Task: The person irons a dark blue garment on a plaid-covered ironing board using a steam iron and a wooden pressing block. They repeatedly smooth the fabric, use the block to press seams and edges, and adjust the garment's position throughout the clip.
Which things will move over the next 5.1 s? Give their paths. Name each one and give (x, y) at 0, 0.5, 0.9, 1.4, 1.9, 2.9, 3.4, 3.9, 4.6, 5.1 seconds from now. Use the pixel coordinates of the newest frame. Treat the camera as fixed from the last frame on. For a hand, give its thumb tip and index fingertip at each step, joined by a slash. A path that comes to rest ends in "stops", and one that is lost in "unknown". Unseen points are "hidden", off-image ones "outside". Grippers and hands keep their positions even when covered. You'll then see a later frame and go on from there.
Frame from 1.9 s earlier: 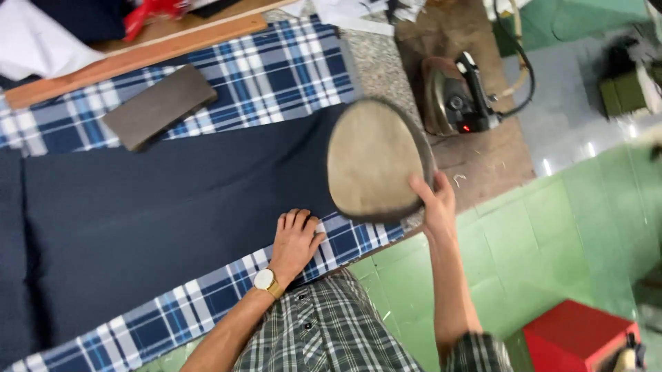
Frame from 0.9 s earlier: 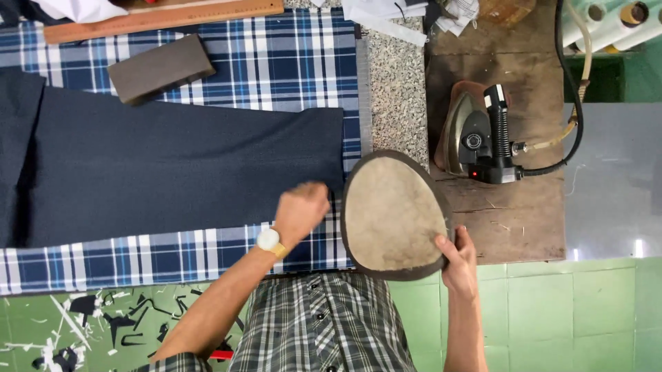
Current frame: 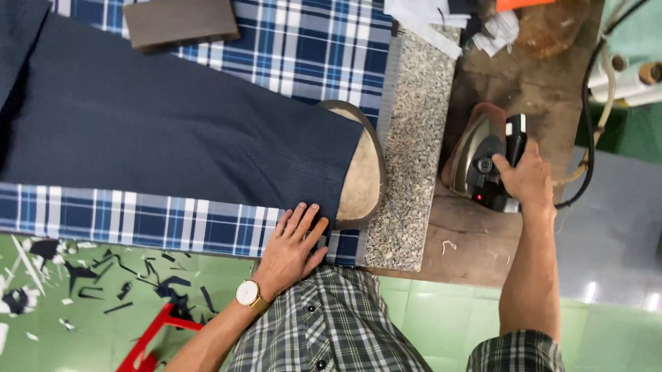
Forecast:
dark blue trousers: (145, 129) (155, 127) (155, 127) (155, 127) (155, 127) (155, 127) (155, 127) (155, 127) (173, 114) (159, 112)
steam iron: (490, 165) (488, 183) (373, 199) (335, 171) (345, 157) (370, 161) (445, 217) (489, 176) stops
dark wooden pressing block: (181, 23) (181, 23) (181, 23) (181, 23) (189, 23) (287, 156) (341, 150) (343, 146) (297, 40) (297, 40)
left hand: (327, 246)/(326, 221) (326, 246)/(327, 220) (282, 220)/(281, 199) (211, 93)/(193, 49) (199, 57)/(196, 2) (307, 174)/(284, 134) (356, 167)/(348, 138) (357, 168)/(346, 139) (344, 116)/(336, 104) (320, 89)/(303, 90)
right hand: (498, 156)/(523, 150) (493, 151)/(501, 155) (359, 167)/(385, 142) (315, 135)/(342, 119) (334, 118)/(359, 110) (356, 128)/(370, 116) (446, 189)/(461, 177) (509, 141)/(511, 157) (502, 140)/(506, 156) (506, 137)/(510, 154)

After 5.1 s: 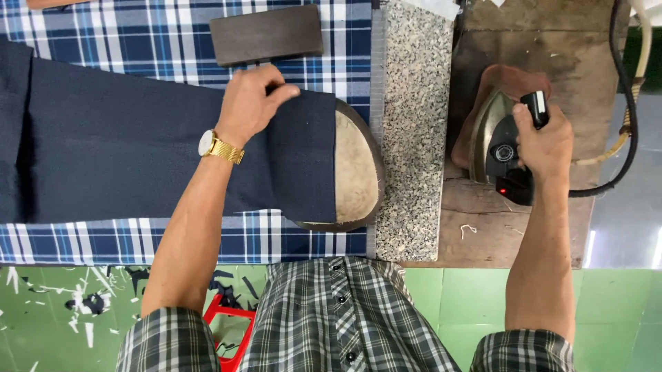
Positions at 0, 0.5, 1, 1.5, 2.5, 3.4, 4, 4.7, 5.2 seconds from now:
oval tailor's pressing ham: (352, 167) (352, 167) (352, 167) (352, 167) (352, 167) (352, 167) (352, 167) (444, 149) outside
steam iron: (504, 150) (503, 161) (355, 207) (321, 212) (352, 226) (519, 145) (526, 137) stops
dark wooden pressing block: (266, 35) (266, 35) (266, 35) (278, 39) (276, 176) (331, 171) (312, 40) (304, 15) (304, 15)
left hand: (299, 88)/(282, 92) (235, 173)/(232, 168) (233, 135)/(223, 125) (283, 71)/(264, 25) (299, 187)/(276, 161) (350, 192)/(332, 165) (317, 67)/(328, 37) (202, 261)/(199, 258) (212, 312)/(208, 307)
right hand: (521, 105)/(528, 123) (513, 122)/(515, 123) (350, 172)/(369, 131) (307, 186)/(326, 164) (327, 243)/(337, 218) (531, 100)/(535, 122) (397, 168)/(398, 166) (500, 144)/(517, 134) (458, 17)/(455, 24)

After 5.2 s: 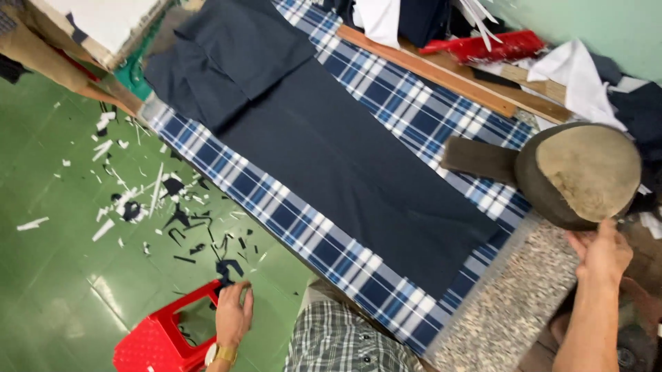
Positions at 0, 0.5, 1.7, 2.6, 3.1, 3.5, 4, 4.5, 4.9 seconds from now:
dark blue trousers: (305, 139) (305, 139) (294, 137) (288, 56) (292, 105) (288, 122) (290, 127) (286, 131) (293, 124)
oval tailor's pressing ham: (579, 176) (530, 141) stops
left hand: (250, 291)/(247, 283) (190, 144)/(188, 132) (257, 53)/(262, 48) (137, 13)/outside (177, 106)/(186, 93) (173, 99)/(167, 105) (264, 70)/(266, 54) (285, 65)/(285, 47) (281, 157)/(291, 133)
right hand: (611, 220)/(602, 223) (508, 249)/(510, 243) (471, 233)/(472, 219) (521, 240)/(524, 212) (440, 276)/(440, 264) (433, 299)/(434, 283) (440, 294)/(456, 295) (431, 288)/(443, 288) (428, 293)/(443, 287)

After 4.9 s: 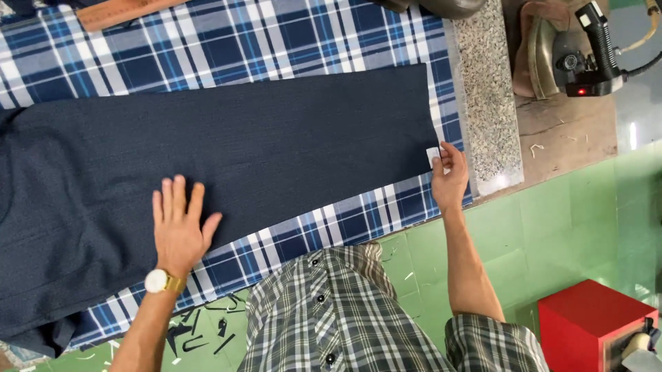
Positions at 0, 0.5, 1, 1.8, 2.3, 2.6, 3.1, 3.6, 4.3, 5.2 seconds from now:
left hand: (220, 211)/(199, 182) (270, 213)/(255, 180) (272, 214)/(258, 179) (285, 212)/(269, 178) (334, 205)/(322, 174) (216, 231)/(196, 210) (175, 242)/(156, 214) (266, 244)/(244, 219) (189, 262)/(151, 247) (262, 216)/(242, 185)
right hand: (437, 160)/(444, 145) (329, 171)/(341, 138) (375, 156)/(394, 125) (370, 148)/(381, 117) (352, 169)/(366, 137) (350, 169)/(367, 136) (352, 170)/(369, 137) (349, 170)/(367, 137) (356, 163)/(367, 134) (263, 210)/(262, 177)

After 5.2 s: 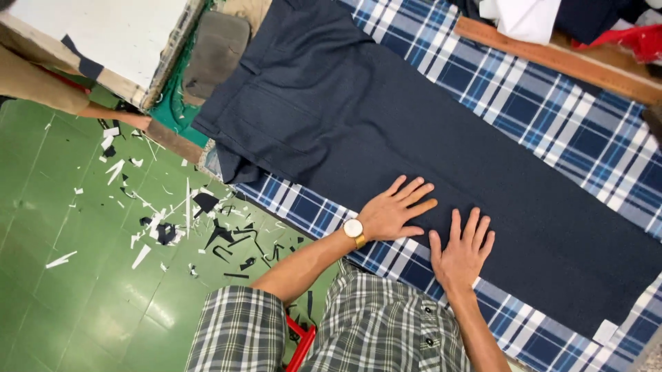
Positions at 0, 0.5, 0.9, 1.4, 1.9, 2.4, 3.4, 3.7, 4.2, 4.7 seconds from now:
dark blue trousers: (403, 150) (403, 150) (403, 150) (403, 150) (403, 150) (403, 150) (418, 150) (421, 148) (417, 149) (386, 145)
left hand: (426, 233)/(439, 200) (433, 251)/(451, 219) (429, 247)/(449, 216) (397, 207)/(407, 173) (415, 204)/(427, 173) (415, 203)/(414, 175) (285, 95)/(288, 99) (288, 88)/(291, 91) (260, 130)/(259, 134) (372, 179)/(370, 155)
right hand: (431, 231)/(455, 209) (445, 230)/(466, 211) (443, 229)/(465, 210) (441, 224)/(466, 206) (446, 219)/(470, 199) stops

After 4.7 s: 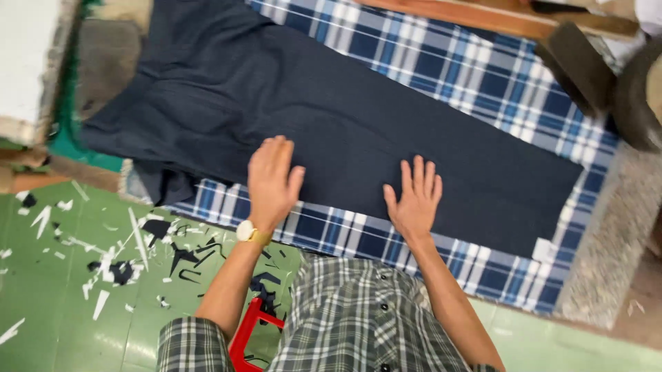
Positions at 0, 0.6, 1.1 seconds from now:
left hand: (300, 165)/(291, 143) (377, 194)/(378, 156) (375, 192)/(376, 155)
right hand: (387, 186)/(404, 162) (384, 185)/(403, 161) (526, 215)/(556, 198)

